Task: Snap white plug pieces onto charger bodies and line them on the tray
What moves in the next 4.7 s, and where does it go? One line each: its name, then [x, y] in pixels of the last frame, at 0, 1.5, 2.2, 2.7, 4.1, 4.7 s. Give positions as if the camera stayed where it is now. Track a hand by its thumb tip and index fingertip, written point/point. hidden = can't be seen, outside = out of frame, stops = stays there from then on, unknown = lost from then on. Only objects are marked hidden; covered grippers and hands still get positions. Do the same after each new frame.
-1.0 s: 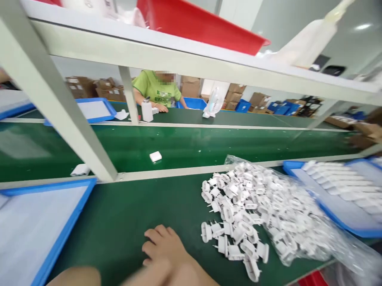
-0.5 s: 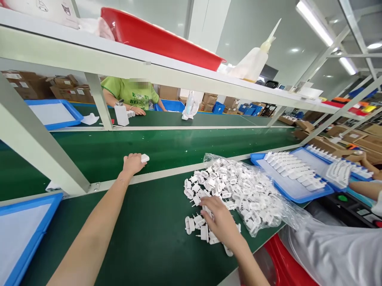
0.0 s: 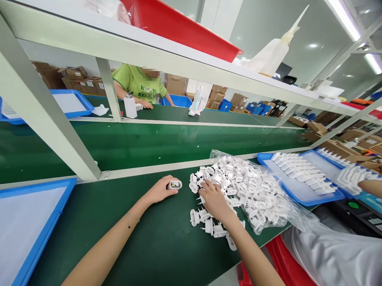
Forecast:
white charger body: [175, 185] [171, 192] [171, 193] [178, 197] [202, 212] outside
white two-pin plug piece: hidden [173, 186] [172, 187] [178, 184] [198, 192] hidden
left hand: [178, 190]/[180, 184] [171, 191]/[172, 189] [172, 191]/[171, 190] [171, 188]/[174, 186] [204, 232]/[194, 200] outside
right hand: [207, 199]/[200, 195] [174, 189]/[176, 189] [177, 192]/[174, 189] [193, 188]/[186, 186] [204, 212]/[202, 198] [155, 231]/[152, 211]

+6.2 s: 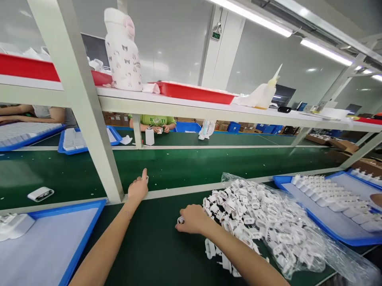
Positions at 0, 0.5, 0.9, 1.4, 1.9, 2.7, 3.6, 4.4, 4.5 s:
white charger body: [151, 206] [183, 205] [183, 206] [182, 208] [182, 207] [114, 228] stops
white two-pin plug piece: hidden hidden [204, 214] [185, 202] [184, 204] hidden hidden hidden hidden
white two-pin plug piece: hidden hidden hidden hidden hidden [204, 204] [182, 213] stops
left hand: [146, 184]/[146, 170] [183, 209]/[183, 190] [183, 211]/[184, 195] [184, 211]/[184, 208] [181, 205]/[182, 206] [176, 224]/[173, 204] [184, 222]/[184, 218] [183, 220]/[184, 212] [182, 217]/[184, 215]
right hand: [185, 212]/[186, 206] [214, 204]/[210, 205] [207, 219]/[204, 212] [186, 202]/[184, 202] [186, 204]/[186, 204] [202, 206]/[204, 200] [187, 213]/[180, 211] [186, 214]/[181, 214] [186, 214]/[184, 215]

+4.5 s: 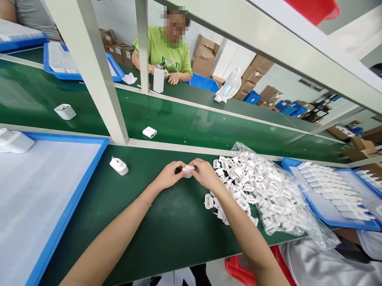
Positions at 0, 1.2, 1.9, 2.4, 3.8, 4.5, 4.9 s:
white charger body: [187, 172] [133, 169] stops
white charger body: [149, 132] [149, 132] [178, 161] [179, 165] [183, 167] stops
white two-pin plug piece: hidden hidden hidden [220, 158] [190, 159] [186, 164] [186, 163]
left hand: [187, 172]/[188, 170] [184, 184]/[189, 181] [177, 168]/[178, 153] [181, 169]/[180, 159] [183, 171]/[184, 167] stops
right hand: [191, 170]/[188, 170] [169, 158]/[170, 151] [184, 160]/[178, 151] [222, 156]/[219, 155] [190, 161]/[191, 158] [187, 165]/[184, 165] [187, 164]/[184, 163]

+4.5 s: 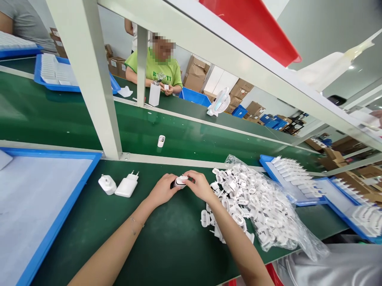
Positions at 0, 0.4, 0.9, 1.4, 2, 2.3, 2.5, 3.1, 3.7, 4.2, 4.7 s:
white charger body: [180, 184] [180, 183] [180, 184] [135, 198] [135, 198] [135, 198] [135, 198] [135, 198] [135, 198] [135, 198] [147, 202]
white charger body: [161, 141] [161, 141] [161, 141] [161, 141] [188, 153] [183, 183] [183, 185] [183, 187] [182, 186] [189, 199] hidden
white two-pin plug piece: hidden hidden hidden hidden hidden hidden [214, 185] [198, 177] [186, 182] [187, 183] hidden
left hand: [181, 186]/[182, 183] [181, 186]/[182, 183] [180, 183]/[182, 181] [195, 205]/[201, 201] [175, 180]/[173, 166] [183, 188]/[184, 182] [183, 189]/[184, 182] [183, 190]/[183, 186] [185, 189]/[183, 185] [185, 193]/[188, 188] [136, 182]/[151, 168]

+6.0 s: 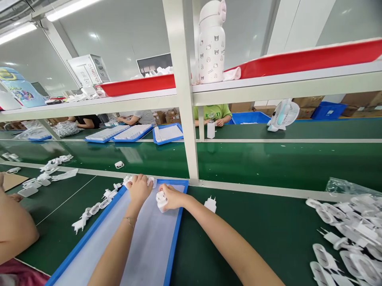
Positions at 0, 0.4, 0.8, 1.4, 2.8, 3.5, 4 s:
white charger body: [210, 205] [210, 205] [210, 205] [210, 205] [210, 205] [163, 193] [168, 189]
white charger body: [162, 200] [164, 194] [162, 194] [160, 189] hidden hidden hidden
left hand: [151, 181]/[147, 184] [153, 182]/[150, 180] [156, 200]/[155, 199] [157, 198]/[158, 196] [200, 211]/[198, 196] [166, 195]/[162, 191] [171, 190]/[165, 200]
right hand: [163, 216]/[157, 193] [169, 200]/[163, 187] [166, 197]/[171, 199] [161, 194]/[168, 188] [216, 183]/[213, 186] [202, 239]/[196, 223] outside

